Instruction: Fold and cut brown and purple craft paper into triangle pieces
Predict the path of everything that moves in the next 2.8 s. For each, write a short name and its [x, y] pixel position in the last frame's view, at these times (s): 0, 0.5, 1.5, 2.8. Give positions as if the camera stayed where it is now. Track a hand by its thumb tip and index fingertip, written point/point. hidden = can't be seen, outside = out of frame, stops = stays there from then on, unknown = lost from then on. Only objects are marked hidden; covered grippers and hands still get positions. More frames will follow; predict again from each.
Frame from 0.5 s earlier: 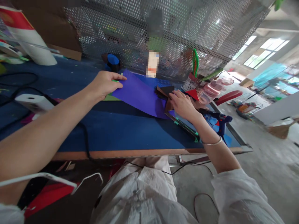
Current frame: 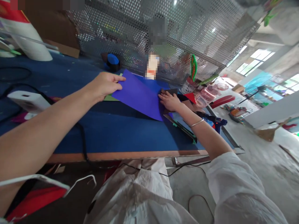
purple craft paper sheet: [139, 96] [121, 63] [142, 127] [148, 143]
left hand: [123, 90]/[126, 79] [98, 62]/[92, 38] [113, 116]/[113, 111] [103, 165]/[121, 146]
right hand: [161, 102]/[158, 96] [175, 117]/[175, 111] [180, 141]/[171, 128] [188, 153]/[178, 143]

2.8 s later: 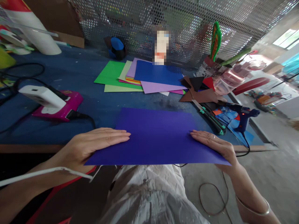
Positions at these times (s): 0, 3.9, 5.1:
left hand: [113, 158]/[129, 139] [123, 174]/[141, 154] [96, 99]/[92, 107]

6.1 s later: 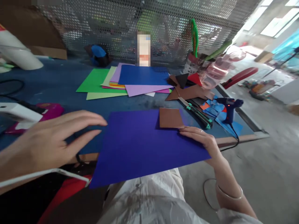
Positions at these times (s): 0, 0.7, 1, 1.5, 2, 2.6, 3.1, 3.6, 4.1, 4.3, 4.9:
purple craft paper sheet: [147, 144] [148, 143] [157, 139] [162, 139] [146, 142] [150, 136] [145, 129] [141, 125] [142, 125] [142, 128] [140, 129]
brown paper square: [171, 118] [203, 92] [209, 93] stops
left hand: [109, 128]/[115, 125] [185, 96]/[192, 93] [200, 90]/[209, 90] [199, 92]/[212, 89] [176, 90]/[180, 87] [111, 174]/[134, 141] [87, 137]/[92, 148] [138, 152]/[147, 132] [149, 155]/[152, 129] [149, 159]/[151, 130] [146, 150]/[150, 128]
right hand: [186, 144]/[178, 135] [185, 147]/[177, 132] [186, 146]/[177, 132] [189, 146]/[177, 132] [185, 144]/[177, 132] [188, 146]/[180, 131] [188, 127]/[190, 129] [176, 114]/[182, 112] [163, 128]/[156, 113] [157, 136]/[156, 117] [157, 131]/[159, 117]

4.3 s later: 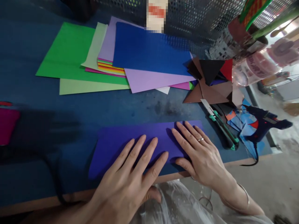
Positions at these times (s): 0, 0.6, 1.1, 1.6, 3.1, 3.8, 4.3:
purple craft paper sheet: [152, 144] [150, 146] [150, 144] [152, 145] [159, 158] [169, 169] [161, 165]
left hand: [164, 193]/[167, 153] [159, 182]/[164, 150] [156, 170]/[158, 141] [152, 153]/[158, 141] [100, 139]/[96, 142] unknown
right hand: [173, 159]/[171, 130] [173, 152]/[174, 128] [176, 148]/[175, 128] [181, 133]/[188, 118] [218, 155]/[217, 153] [249, 169]/[224, 145] [240, 160]/[221, 143]

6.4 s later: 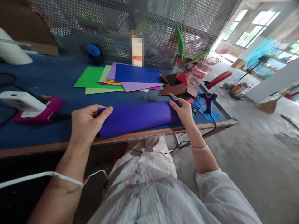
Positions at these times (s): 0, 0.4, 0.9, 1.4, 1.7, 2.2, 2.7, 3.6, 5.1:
purple craft paper sheet: [139, 118] [139, 116] [139, 116] [142, 112] [140, 118] [141, 113] [139, 113] [142, 113] [133, 110]
left hand: [112, 110]/[110, 111] [108, 107]/[105, 107] [109, 108]/[105, 106] [99, 106]/[97, 103] [111, 109]/[108, 110] [114, 105]/[112, 108] [115, 105]/[113, 107] [120, 108]/[130, 112] [136, 119]/[147, 105]
right hand: [169, 101]/[172, 105] [172, 99]/[174, 103] [172, 100]/[174, 104] [182, 101]/[183, 104] [172, 101]/[176, 104] [165, 101]/[167, 102] [162, 102]/[165, 102] [162, 103]/[165, 103] [144, 115]/[139, 105]

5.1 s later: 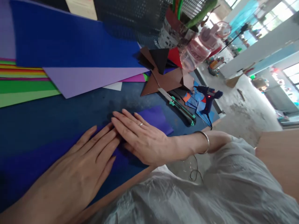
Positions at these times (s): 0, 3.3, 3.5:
purple craft paper sheet: [100, 144] [111, 144] [113, 143]
left hand: [111, 158]/[127, 132] [110, 158]/[122, 147] [108, 162]/[117, 146]
right hand: [125, 142]/[110, 124] [115, 166]/[93, 144] [128, 150]/[112, 130]

